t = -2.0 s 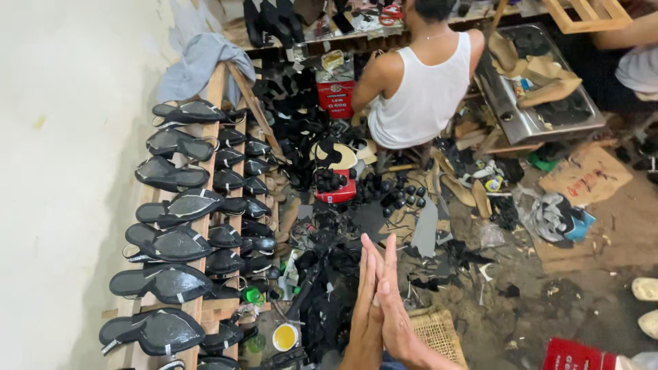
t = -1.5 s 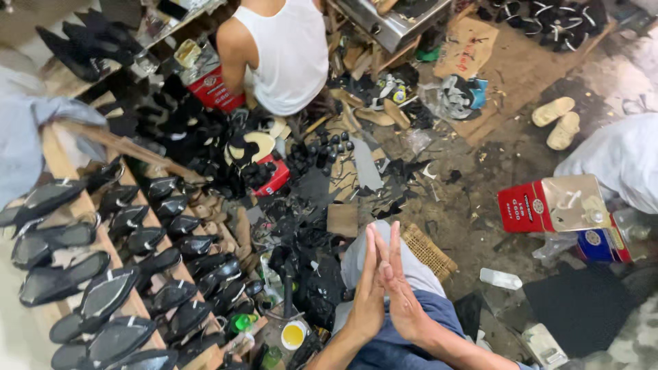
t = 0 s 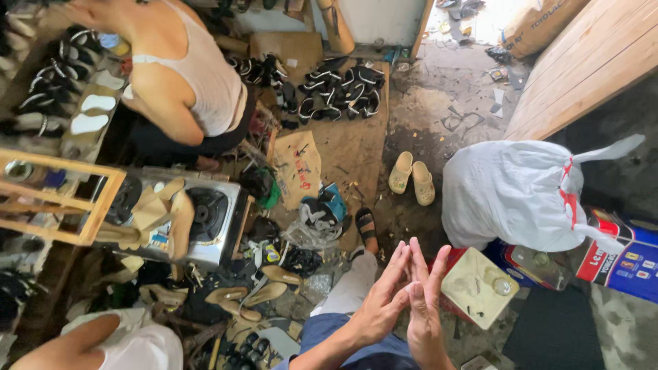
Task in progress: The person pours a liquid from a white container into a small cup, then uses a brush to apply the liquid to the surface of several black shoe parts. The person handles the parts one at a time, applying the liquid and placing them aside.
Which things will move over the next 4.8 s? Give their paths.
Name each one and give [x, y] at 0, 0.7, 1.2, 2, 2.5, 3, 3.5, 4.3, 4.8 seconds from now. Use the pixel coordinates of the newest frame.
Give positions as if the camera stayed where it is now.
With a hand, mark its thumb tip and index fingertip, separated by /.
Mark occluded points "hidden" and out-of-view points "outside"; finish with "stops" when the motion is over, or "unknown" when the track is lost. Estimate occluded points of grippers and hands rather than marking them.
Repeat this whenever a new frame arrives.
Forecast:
small brush with white handle: hidden [369, 59] [369, 59] [369, 59] [369, 59] [369, 59] [332, 85] [340, 137] [354, 173]
left hand: [413, 288]/[406, 246] [416, 78]/[414, 59] [429, 4]/outside [346, 95]/[338, 92] [334, 112]/[326, 112] [339, 107]/[332, 108] [341, 67]/[329, 73] [355, 106]/[350, 129] [385, 159]/[378, 172]
right hand: [419, 283]/[446, 245] [423, 70]/[444, 51] outside [381, 54]/[377, 40] [365, 58]/[357, 50] [369, 51]/[357, 32] [333, 44]/[315, 37] [348, 86]/[315, 106] [369, 137]/[339, 167]

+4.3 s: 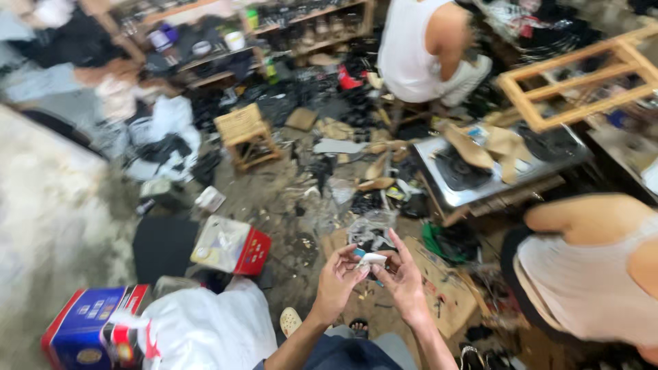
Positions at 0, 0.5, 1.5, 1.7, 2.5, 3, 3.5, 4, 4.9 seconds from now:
small brush with white handle: [371, 261] [342, 239] [276, 109] [259, 80] [230, 23] [243, 26] [259, 39] [246, 67] [239, 65]
left hand: [362, 272]/[355, 249] [310, 235]/[313, 227] [218, 103]/[225, 103] [189, 72]/[195, 73] [201, 20]/[206, 21] [197, 14]/[195, 13] [220, 46]/[220, 44] [219, 70]/[210, 62] [214, 77]/[206, 69]
right hand: [373, 271]/[391, 232] [329, 237]/[343, 202] [254, 80]/[268, 77] [235, 51]/[252, 47] outside outside [238, 9]/[248, 6] [230, 48]/[238, 41] [220, 54]/[232, 40]

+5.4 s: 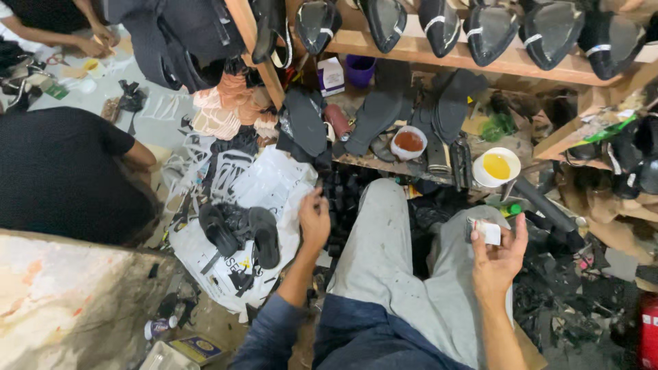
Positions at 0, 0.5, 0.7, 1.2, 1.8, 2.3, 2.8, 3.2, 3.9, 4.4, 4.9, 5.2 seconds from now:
small brush with white handle: [483, 231] [492, 235] [491, 236] [490, 231] [456, 168] [413, 138] [409, 141] [417, 135] [406, 194] [420, 178] [444, 154] [451, 142]
black pointed shoe sole: [304, 121] [304, 121] [304, 107] [309, 120] [343, 181] [345, 223] [341, 221] [355, 214] [393, 215] [395, 223] [393, 228] [390, 228]
left hand: [327, 198]/[322, 185] [329, 113]/[290, 104] [327, 118]/[290, 105] [340, 153]/[313, 133] [339, 184]/[333, 161] [321, 211]/[345, 186] [318, 207]/[343, 183] [334, 201]/[356, 174] [374, 220]/[398, 162] [376, 233]/[402, 169] [370, 246]/[402, 180] [360, 243]/[400, 182]
right hand: [476, 235]/[524, 216] [484, 238]/[533, 221] [483, 238]/[531, 220] [482, 234]/[526, 215] [449, 172]/[481, 144] [413, 144]/[417, 105] [410, 145]/[406, 109] [416, 138]/[428, 99] [409, 199]/[461, 142] [421, 187]/[486, 128] [438, 167]/[517, 106] [444, 161]/[524, 100]

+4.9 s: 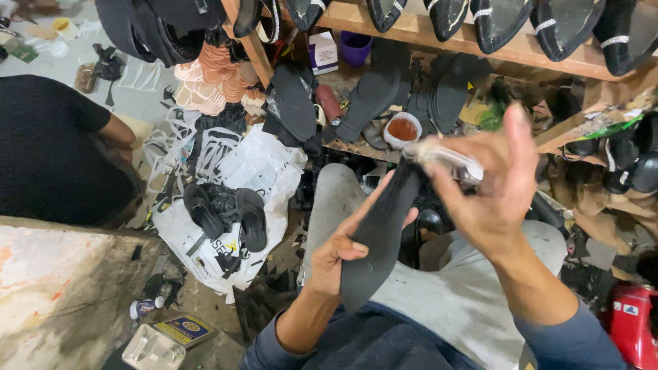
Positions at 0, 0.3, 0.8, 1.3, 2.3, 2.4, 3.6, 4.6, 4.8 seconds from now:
small brush with white handle: [440, 157] [448, 144] [455, 152] [433, 116] [426, 147] [424, 153] [396, 221] [424, 125] [412, 123]
black pointed shoe sole: [380, 232] [378, 232] [367, 224] [337, 222] [352, 203] [357, 203] [358, 180] [316, 169] [294, 196]
left hand: [356, 253]/[393, 179] [345, 249]/[391, 182] [331, 235]/[379, 178] [312, 206]/[338, 174] [317, 206]/[356, 159] [325, 206]/[366, 156] [325, 184]/[355, 118] [273, 182]/[311, 150] [258, 180]/[296, 147]
right hand: [432, 169]/[525, 113] [439, 162]/[534, 105] [443, 169]/[535, 114] [427, 121]/[459, 85] [422, 156]/[492, 98] [418, 163]/[491, 107] [392, 235]/[450, 219] [422, 130]/[453, 83] [412, 131]/[424, 85]

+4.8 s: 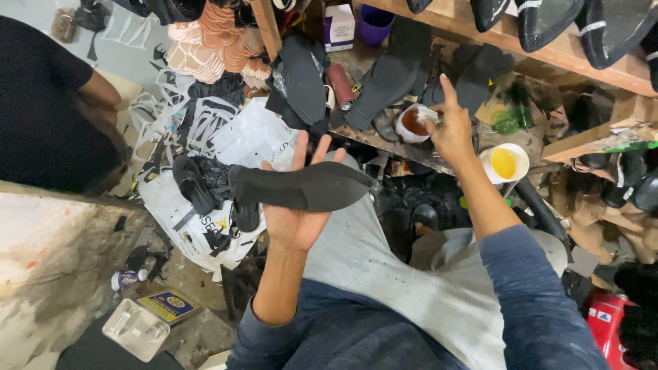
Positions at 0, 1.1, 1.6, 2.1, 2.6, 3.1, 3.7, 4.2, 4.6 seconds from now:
small brush with white handle: [427, 116] [469, 155] [435, 219] [439, 228] [439, 219] [524, 176] [481, 199] [437, 229] [401, 286]
black pointed shoe sole: [301, 187] [374, 209] [380, 218] [383, 212] [385, 213] [375, 205] [393, 209] [409, 209] [394, 191]
left hand: [263, 167]/[307, 134] [348, 201]/[385, 149] [352, 212]/[393, 153] [355, 213]/[393, 148] [355, 217]/[394, 158] [360, 202]/[401, 173] [360, 185]/[398, 160] [372, 178]/[418, 144] [377, 187]/[390, 130]
right hand: [425, 124]/[445, 77] [462, 168]/[545, 110] [439, 217]/[506, 178] [437, 229]/[514, 200] [431, 222]/[482, 203] [518, 193]/outside [472, 206]/[577, 176] [424, 235]/[500, 201] [389, 293]/[431, 277]

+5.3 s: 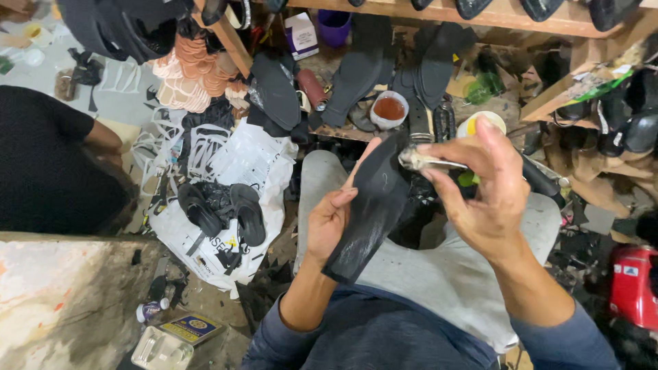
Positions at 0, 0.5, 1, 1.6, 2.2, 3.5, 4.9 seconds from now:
small brush with white handle: [424, 159] [412, 170] [408, 161] [379, 228] [441, 188] [468, 182] [468, 199]
black pointed shoe sole: [371, 206] [378, 212] [378, 216] [366, 197] [350, 196] [227, 260] [261, 234]
left hand: [352, 193]/[379, 146] [359, 195]/[388, 156] [362, 193]/[386, 157] [346, 183]/[361, 144] [323, 183]/[344, 173] [193, 282]/[205, 254] [248, 232]/[253, 236]
right hand: [424, 172]/[475, 125] [416, 174]/[438, 137] [415, 171]/[414, 136] [385, 237]/[397, 195] [441, 196]/[469, 153] [478, 183]/[476, 173] [471, 202]/[479, 187]

